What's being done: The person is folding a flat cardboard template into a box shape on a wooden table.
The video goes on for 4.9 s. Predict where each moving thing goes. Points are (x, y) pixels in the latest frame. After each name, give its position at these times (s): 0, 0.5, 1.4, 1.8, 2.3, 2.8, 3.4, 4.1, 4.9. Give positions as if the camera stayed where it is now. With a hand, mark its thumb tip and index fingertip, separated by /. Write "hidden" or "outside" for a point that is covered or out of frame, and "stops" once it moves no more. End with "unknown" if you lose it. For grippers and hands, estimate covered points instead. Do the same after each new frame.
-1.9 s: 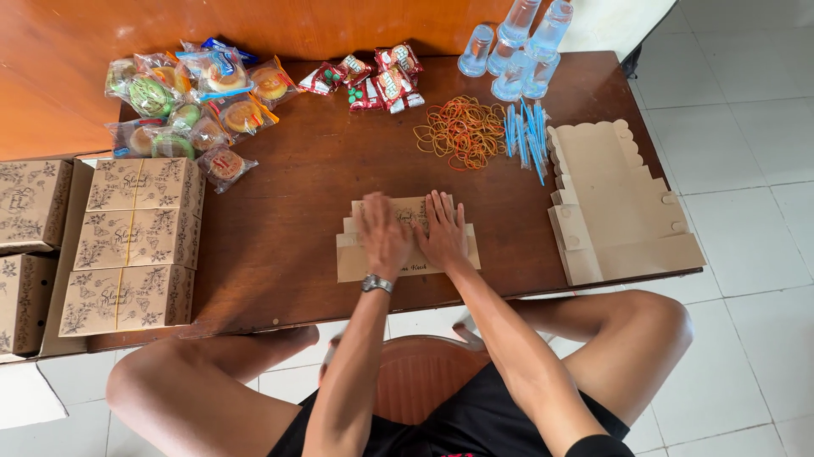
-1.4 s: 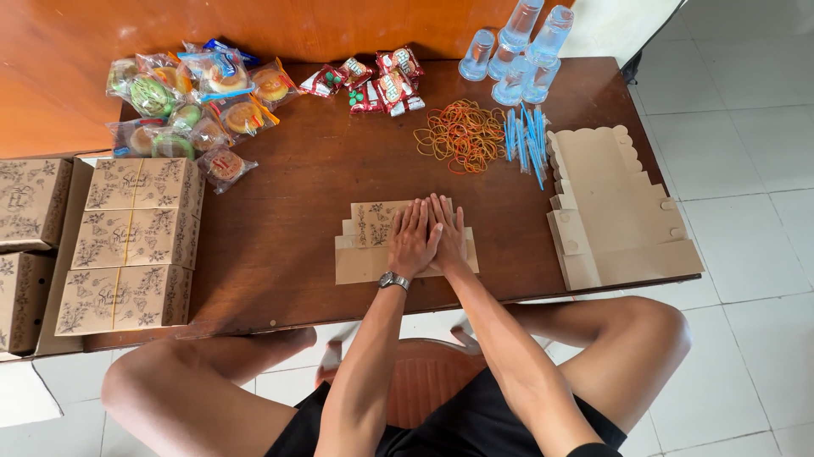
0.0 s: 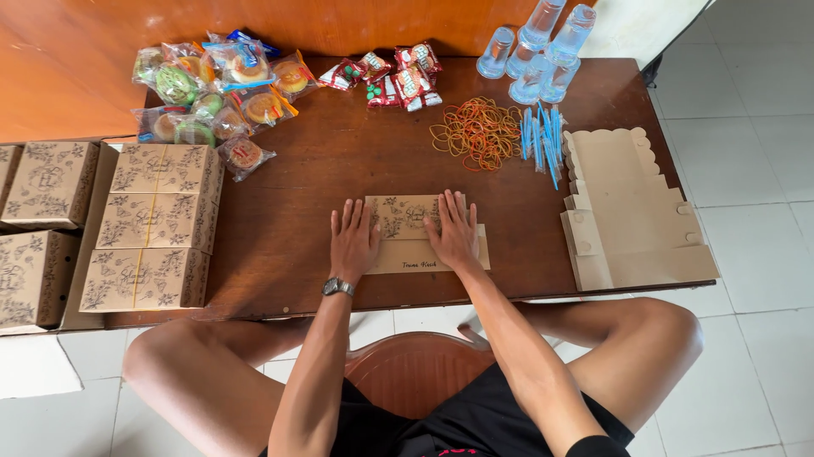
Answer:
brown cardboard box template: (411, 235) (413, 236) (421, 218) (419, 214) (411, 213) (407, 201) (403, 207) (399, 201) (396, 202)
left hand: (378, 225)/(368, 206) (389, 246)/(380, 251) (387, 204)/(385, 174) (391, 205)/(381, 184) (426, 270)/(424, 234) (419, 263)/(427, 251) (435, 285)/(432, 258) (404, 264)/(409, 245) (420, 268)/(407, 259)
right hand: (423, 219)/(438, 196) (443, 215)/(449, 200) (459, 208)/(485, 186) (450, 209)/(459, 198) (467, 207)/(462, 205) (479, 232)/(487, 229) (467, 250)/(476, 236) (436, 265)/(432, 257) (428, 271)/(429, 256)

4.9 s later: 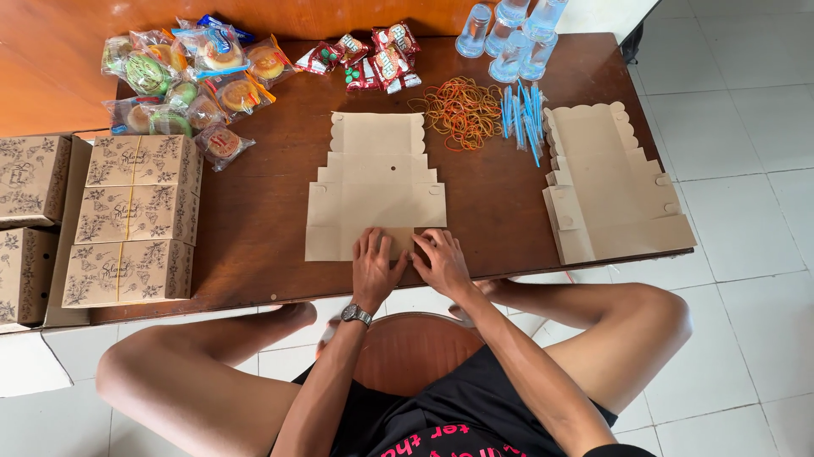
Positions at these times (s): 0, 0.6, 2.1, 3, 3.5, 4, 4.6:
brown cardboard box template: (378, 187) (376, 186) (370, 200) (392, 200) (398, 200) (403, 205) (401, 206)
left hand: (406, 252)/(391, 243) (406, 252)/(391, 243) (390, 261)/(377, 255) (380, 266)/(377, 254) (389, 279)/(378, 249) (378, 275)/(371, 248) (345, 275)/(363, 269)
right hand: (413, 254)/(413, 239) (417, 258)/(413, 235) (418, 266)/(417, 251) (401, 280)/(406, 262) (410, 273)/(412, 250) (415, 273)/(412, 250) (425, 261)/(420, 258)

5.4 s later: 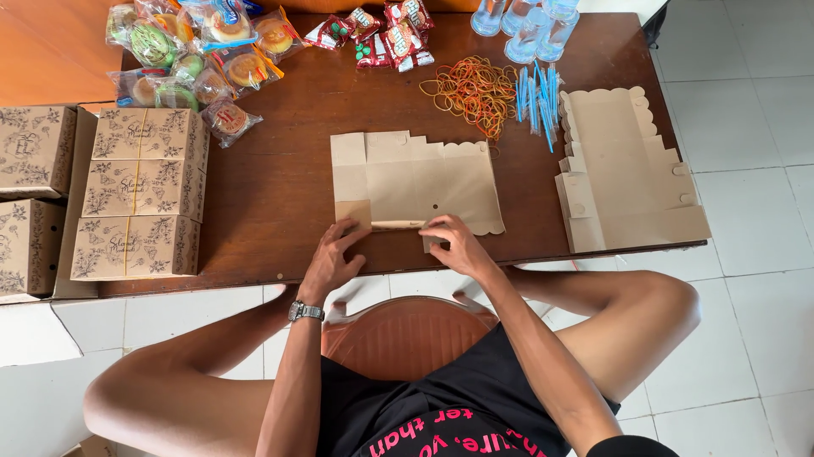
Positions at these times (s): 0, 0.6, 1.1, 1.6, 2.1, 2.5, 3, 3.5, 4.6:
left hand: (361, 258)/(372, 232) (365, 252)/(371, 228) (386, 256)/(395, 233) (377, 248)/(382, 234) (371, 249)/(374, 234) (371, 250)/(375, 234) (369, 251)/(374, 235) (369, 250)/(374, 235) (376, 245)/(373, 233)
right hand: (433, 243)/(422, 235) (423, 244)/(418, 228) (422, 245)/(419, 228) (422, 245)/(420, 228) (416, 245)/(412, 224) (382, 259)/(388, 232) (386, 257)/(394, 229) (408, 247)/(414, 230) (417, 247)/(420, 229)

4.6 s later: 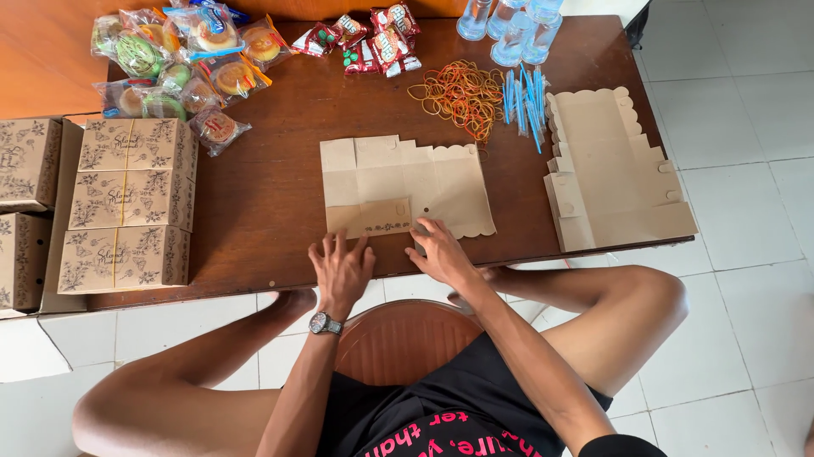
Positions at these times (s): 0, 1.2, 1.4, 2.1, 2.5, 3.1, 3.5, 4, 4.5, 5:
brown cardboard box template: (402, 188) (378, 194) stops
left hand: (368, 249)/(365, 238) (380, 266)/(382, 248) (380, 268)/(384, 249) (376, 272)/(387, 254) (377, 273)/(389, 240) (380, 263)/(385, 232) (381, 265)/(398, 231) (382, 263)/(396, 238) (379, 260)/(387, 239) (378, 260)/(387, 238)
right hand: (408, 250)/(411, 232) (427, 245)/(423, 236) (428, 245)/(425, 237) (429, 244)/(431, 244) (428, 253)/(428, 252) (417, 253)/(408, 234) (408, 254)/(407, 235) (414, 249)/(414, 237) (414, 250)/(410, 229) (411, 253)/(413, 238)

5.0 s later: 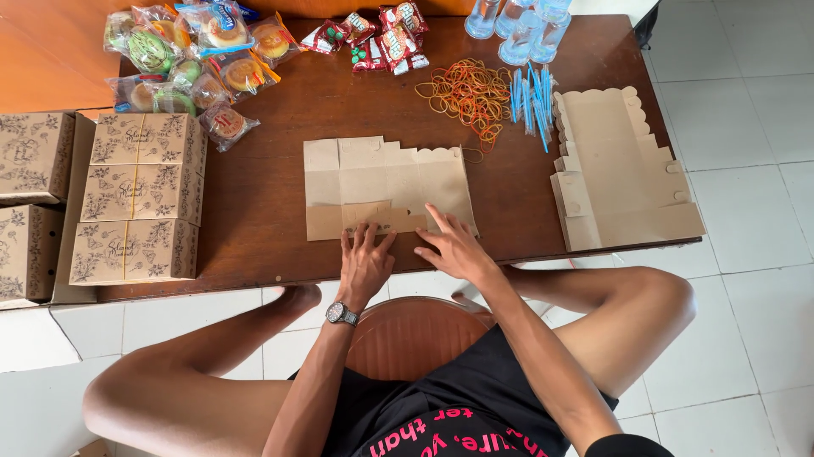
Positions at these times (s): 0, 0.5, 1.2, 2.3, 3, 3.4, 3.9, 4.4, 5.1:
brown cardboard box template: (387, 189) (386, 190) (363, 192) stops
left hand: (385, 256)/(394, 235) (389, 256)/(399, 235) (392, 255)/(391, 235) (397, 258)/(406, 228) (397, 258)/(405, 229) (397, 259)/(405, 229) (416, 260)/(428, 227) (415, 258)/(420, 227) (406, 257)/(405, 229)
right hand: (418, 250)/(420, 235) (426, 250)/(427, 233) (445, 239)/(440, 229) (448, 235)/(444, 217) (428, 244)/(429, 227) (441, 236)/(442, 226) stops

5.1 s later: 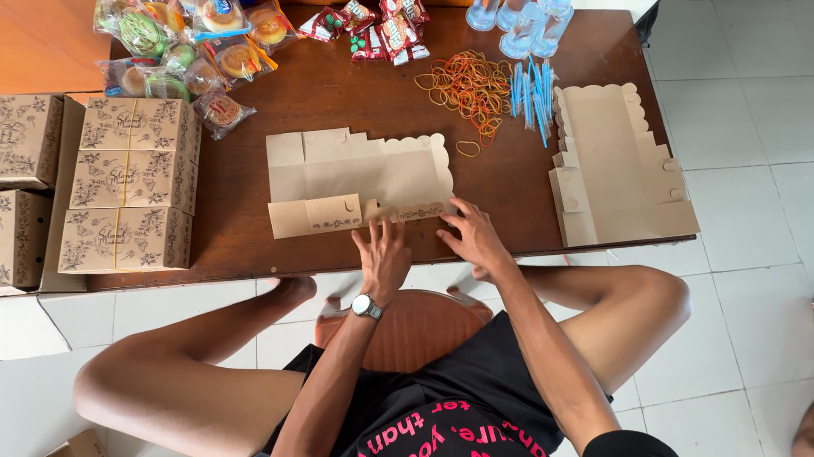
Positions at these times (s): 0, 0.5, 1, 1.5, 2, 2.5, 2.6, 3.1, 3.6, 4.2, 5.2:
left hand: (402, 251)/(402, 222) (394, 239)/(389, 229) (406, 245)/(382, 225) stops
right hand: (438, 233)/(441, 217) (442, 226)/(442, 213) (437, 225)/(429, 209) (425, 234)/(419, 216) (415, 238)/(414, 217) (413, 241)/(415, 211) (415, 245)/(416, 212) (427, 256)/(434, 235) (428, 249)/(438, 238) (425, 238)/(438, 228) (426, 238)/(437, 226)

